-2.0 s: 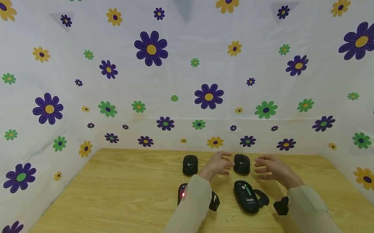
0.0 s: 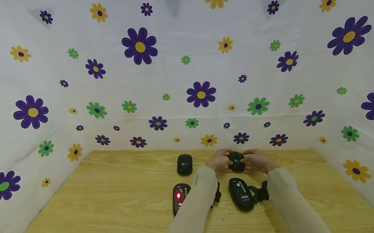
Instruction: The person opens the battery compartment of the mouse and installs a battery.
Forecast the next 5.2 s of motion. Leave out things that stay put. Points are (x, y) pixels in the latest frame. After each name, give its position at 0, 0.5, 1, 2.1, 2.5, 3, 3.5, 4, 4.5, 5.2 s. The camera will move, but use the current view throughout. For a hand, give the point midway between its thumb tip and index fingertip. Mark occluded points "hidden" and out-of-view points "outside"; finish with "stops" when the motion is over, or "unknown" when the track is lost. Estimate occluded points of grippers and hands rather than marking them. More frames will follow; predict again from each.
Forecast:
black wireless mouse: (236, 161) (234, 159) (233, 156) (227, 158) (227, 161) (221, 167) (216, 173) (214, 179) (211, 187) (211, 189)
left hand: (233, 156) (231, 154) (229, 152) (223, 153) (222, 156) (216, 161) (211, 166) (208, 172) (206, 180) (205, 180)
right hand: (242, 156) (240, 154) (239, 152) (233, 153) (232, 155) (226, 160) (222, 164) (219, 171) (218, 179) (218, 179)

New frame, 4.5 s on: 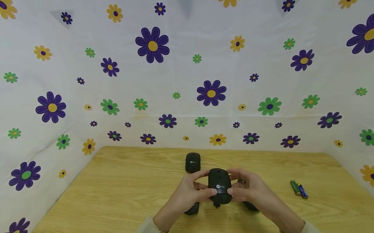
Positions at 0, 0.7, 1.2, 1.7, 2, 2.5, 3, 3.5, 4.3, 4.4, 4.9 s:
black wireless mouse: (220, 186) (220, 188) (220, 186) (219, 182) (220, 185) (221, 188) (221, 190) (223, 192) stops
black battery cover: hidden hidden hidden hidden (221, 174) (222, 172) (222, 173) (224, 175) (226, 174) (227, 174) (241, 155)
left hand: (214, 178) (214, 179) (214, 178) (214, 180) (214, 180) (216, 179) (216, 182) (219, 184) stops
right hand: (226, 178) (226, 178) (226, 176) (225, 180) (225, 181) (225, 176) (225, 173) (224, 175) (225, 176) (225, 175) (240, 161)

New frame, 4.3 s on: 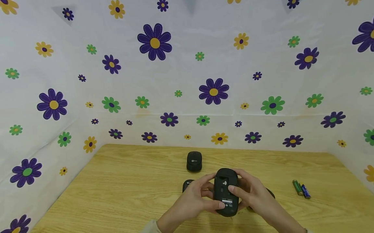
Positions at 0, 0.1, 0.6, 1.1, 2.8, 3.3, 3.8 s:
black battery cover: (230, 173) (230, 173) (245, 154) (256, 151) (263, 157) (262, 158) (261, 160)
right hand: (227, 176) (227, 174) (243, 160) (256, 151) (266, 155) unknown

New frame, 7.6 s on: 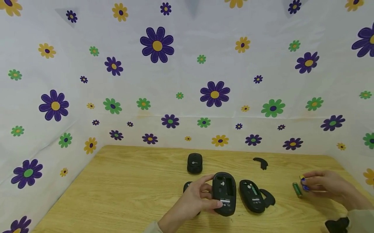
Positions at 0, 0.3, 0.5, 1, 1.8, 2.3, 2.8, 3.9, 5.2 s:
black wireless mouse: (224, 194) (224, 193) (226, 193) (228, 193) (231, 194) (233, 195) (237, 196) (236, 196) (234, 200)
blue and yellow battery: hidden (297, 180) (291, 180) (277, 178) (261, 178) (254, 179) (248, 182) (241, 188) (239, 192)
left hand: (219, 186) (218, 184) (220, 185) (223, 185) (225, 186) (228, 187) (231, 188) (230, 188) (229, 192)

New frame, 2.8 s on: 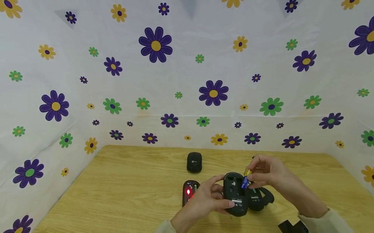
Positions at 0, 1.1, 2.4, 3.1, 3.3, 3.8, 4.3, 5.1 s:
black wireless mouse: (236, 194) (234, 194) (233, 197) (233, 199) (233, 199) (234, 200) (239, 185) (243, 170)
blue and yellow battery: (247, 180) (240, 186) (238, 190) (239, 192) (239, 193) (239, 193) (244, 178) (247, 164)
left hand: (230, 186) (229, 186) (228, 190) (228, 191) (228, 191) (228, 191) (233, 177) (236, 166)
right hand: (247, 172) (244, 172) (229, 180) (230, 180) (230, 181) (232, 186) (240, 173) (247, 162)

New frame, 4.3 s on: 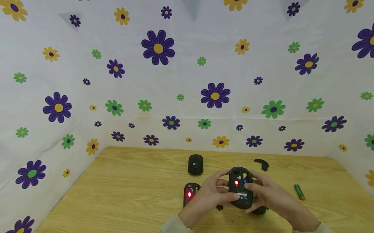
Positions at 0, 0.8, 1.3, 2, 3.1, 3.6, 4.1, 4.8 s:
black wireless mouse: (241, 188) (245, 173) (249, 166) (249, 160) (248, 163) stops
blue and yellow battery: (246, 181) (249, 167) (253, 161) (253, 156) (251, 159) (252, 160) (253, 161) hidden
left hand: (234, 180) (238, 168) (241, 163) (243, 157) (244, 161) (244, 160) (240, 152) (218, 149)
right hand: (242, 175) (249, 165) (253, 160) (254, 155) (255, 161) (255, 162) (258, 157) (245, 150)

